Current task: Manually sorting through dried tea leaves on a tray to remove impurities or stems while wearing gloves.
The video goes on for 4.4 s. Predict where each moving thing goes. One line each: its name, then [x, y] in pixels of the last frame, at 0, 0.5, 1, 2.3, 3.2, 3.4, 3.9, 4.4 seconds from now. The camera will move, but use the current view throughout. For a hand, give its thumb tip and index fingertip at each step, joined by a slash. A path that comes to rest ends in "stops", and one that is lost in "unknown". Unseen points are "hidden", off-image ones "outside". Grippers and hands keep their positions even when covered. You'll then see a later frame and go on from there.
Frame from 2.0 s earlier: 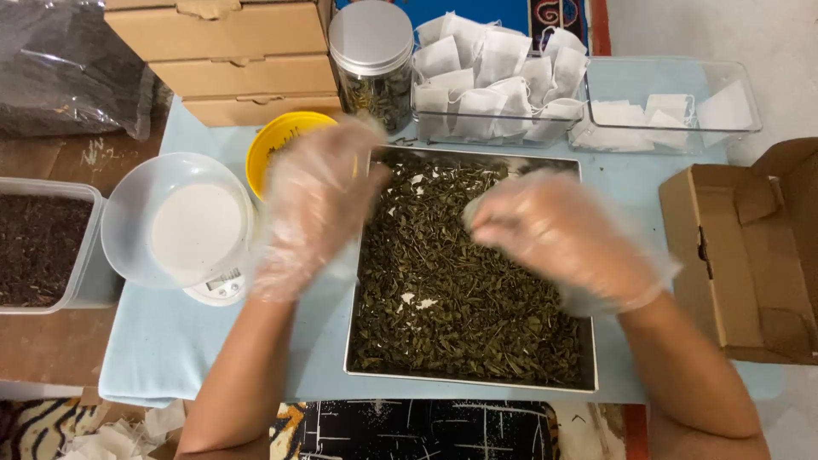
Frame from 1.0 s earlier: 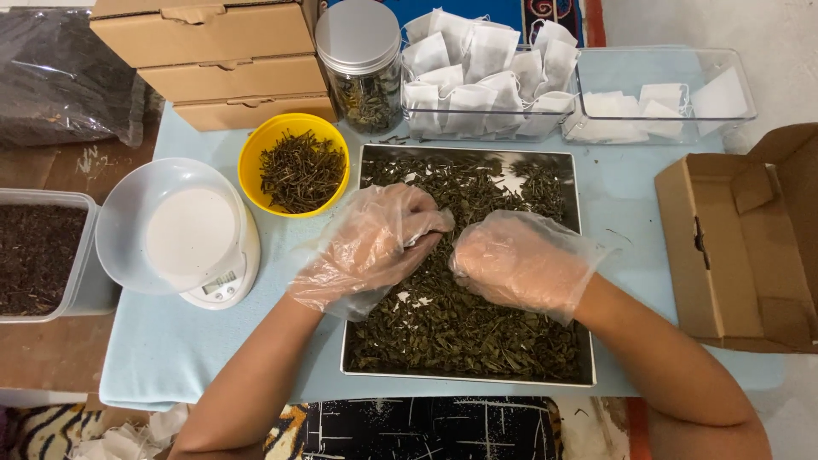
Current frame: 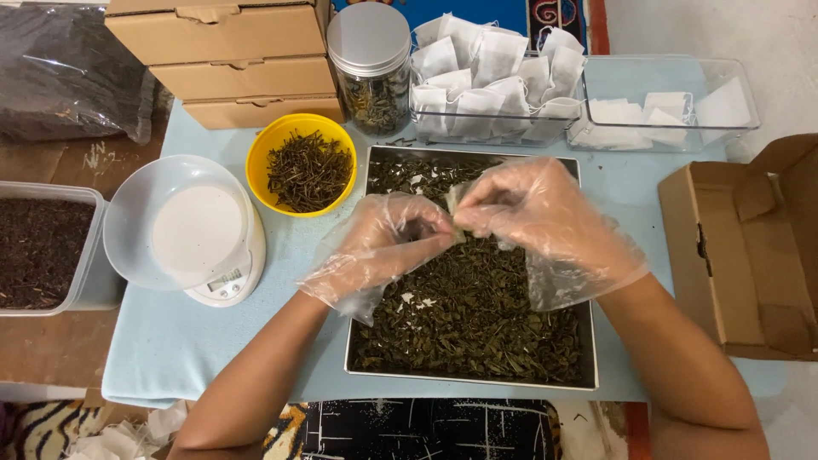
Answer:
left hand: [455, 235]/[455, 233] [451, 231]/[455, 226] [449, 221]/[455, 218] [446, 218]/[439, 208] [393, 183]/[380, 171] [425, 257]/[420, 222] [426, 205]/[430, 204] [419, 205]/[431, 204]
right hand: [469, 223]/[463, 217] [466, 231]/[453, 208] [456, 225]/[449, 200] [474, 237]/[478, 244] [469, 222]/[476, 232] [474, 222]/[480, 229] [475, 213]/[467, 213] [466, 219]/[464, 226]

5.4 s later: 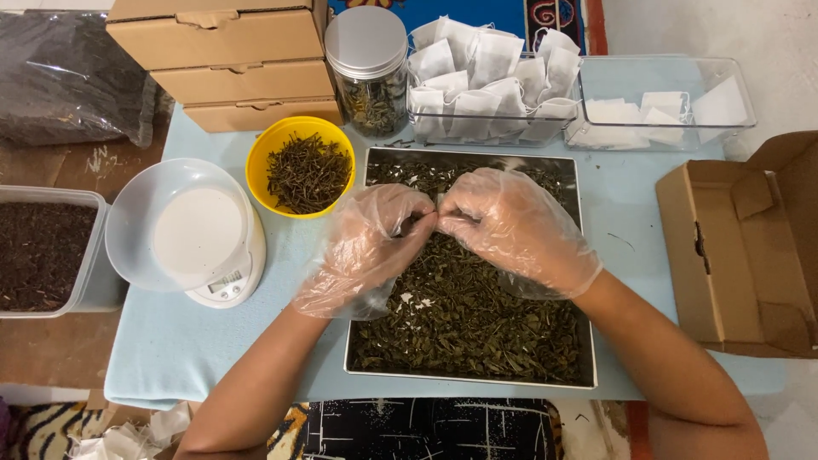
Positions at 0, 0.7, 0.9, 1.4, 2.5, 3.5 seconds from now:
left hand: [412, 184]/[417, 196] [393, 174]/[389, 159] [423, 192]/[409, 179] [428, 194]/[416, 182] [416, 193]/[420, 191] [453, 223]/[446, 216]
right hand: [440, 224]/[444, 220] [542, 223]/[528, 200] [503, 238]/[506, 219] [485, 230]/[475, 221] [490, 230]/[478, 221] [455, 225]/[455, 213]

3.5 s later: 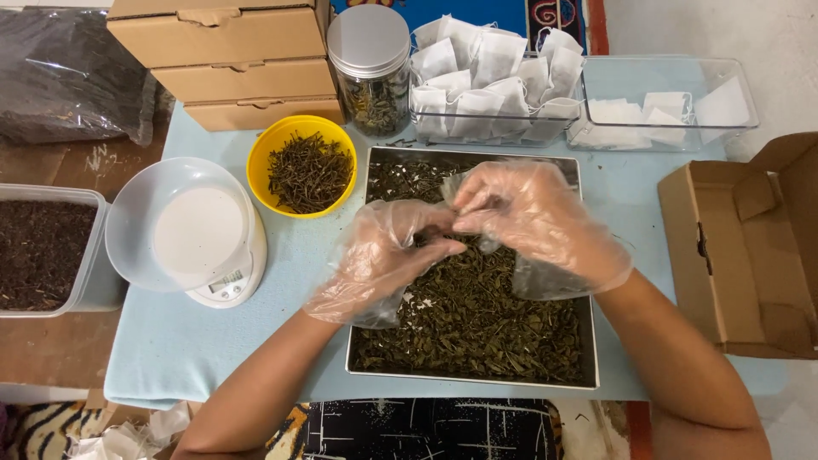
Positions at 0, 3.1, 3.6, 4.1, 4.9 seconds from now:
left hand: [455, 223]/[448, 216] [385, 182]/[405, 162] [439, 207]/[444, 192] [451, 230]/[454, 205] [328, 166]/[326, 168]
right hand: [457, 224]/[456, 212] [531, 217]/[499, 206] [485, 209]/[474, 204] [458, 217]/[454, 203] [494, 209]/[488, 215]

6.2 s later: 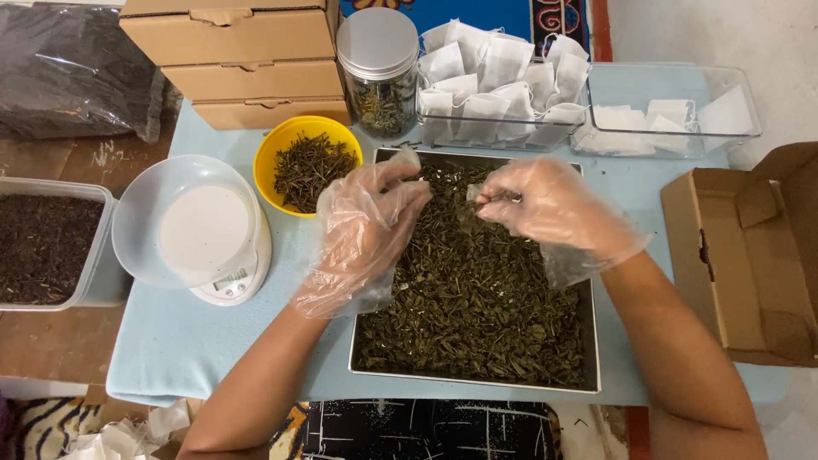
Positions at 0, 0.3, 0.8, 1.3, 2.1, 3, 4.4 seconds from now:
left hand: [433, 178]/[412, 176] [434, 225]/[445, 207] [389, 171]/[389, 168] [427, 204]/[430, 194] [338, 149]/[312, 124] [408, 170]/[406, 171] [418, 178]/[411, 169]
right hand: [483, 214]/[483, 206] [479, 223]/[481, 219] [485, 212]/[480, 205] [467, 220]/[466, 212] [503, 212]/[482, 211] [490, 242]/[489, 231] [467, 226]/[459, 217]

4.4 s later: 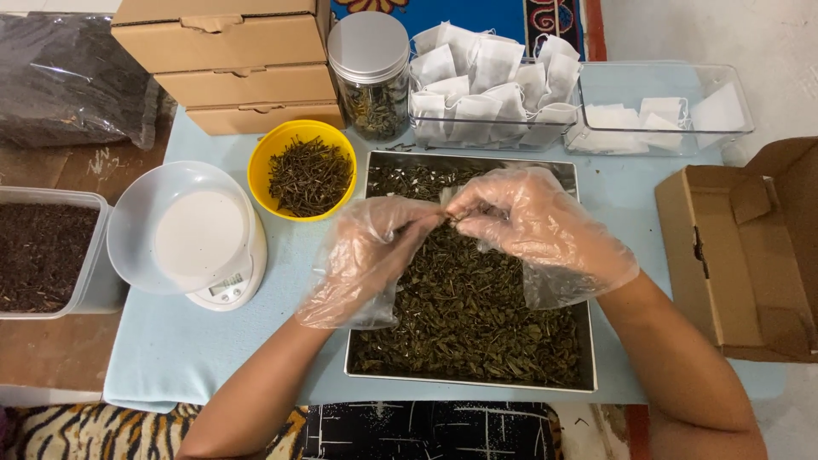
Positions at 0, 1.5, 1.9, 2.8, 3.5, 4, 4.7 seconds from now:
left hand: [409, 179]/[402, 170] [365, 190]/[374, 167] [430, 187]/[413, 182] [432, 205]/[431, 196] [455, 239]/[443, 214] [337, 172]/[329, 170] [441, 216]/[430, 210]
right hand: [458, 227]/[451, 218] [490, 268]/[498, 254] [482, 227]/[473, 225] [482, 230]/[474, 216] [463, 218]/[455, 211] [506, 194]/[504, 203] [486, 210]/[472, 201]

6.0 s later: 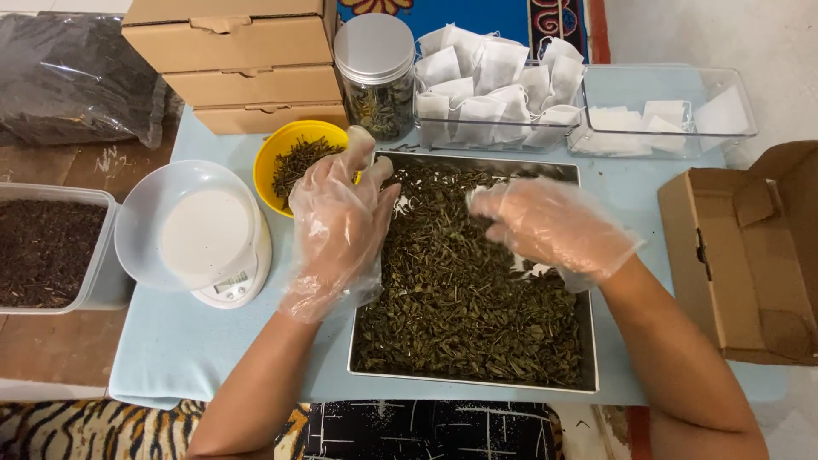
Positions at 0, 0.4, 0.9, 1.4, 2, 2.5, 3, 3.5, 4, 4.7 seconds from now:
left hand: [407, 171]/[377, 150] [346, 163]/[361, 159] [344, 216]/[341, 182] [325, 162]/[328, 177] [350, 168]/[347, 178] [426, 195]/[432, 188] [448, 228]/[449, 216] [318, 146]/[315, 137] [411, 181]/[409, 169] [455, 236]/[450, 193]
right hand: [490, 228]/[478, 213] [499, 266]/[484, 251] [482, 243]/[487, 238] [495, 221]/[491, 222] [502, 217]/[489, 216] [480, 216]/[480, 214] [445, 228]/[453, 201] [521, 249]/[514, 245] [498, 230]/[495, 235] [446, 236]/[460, 218]

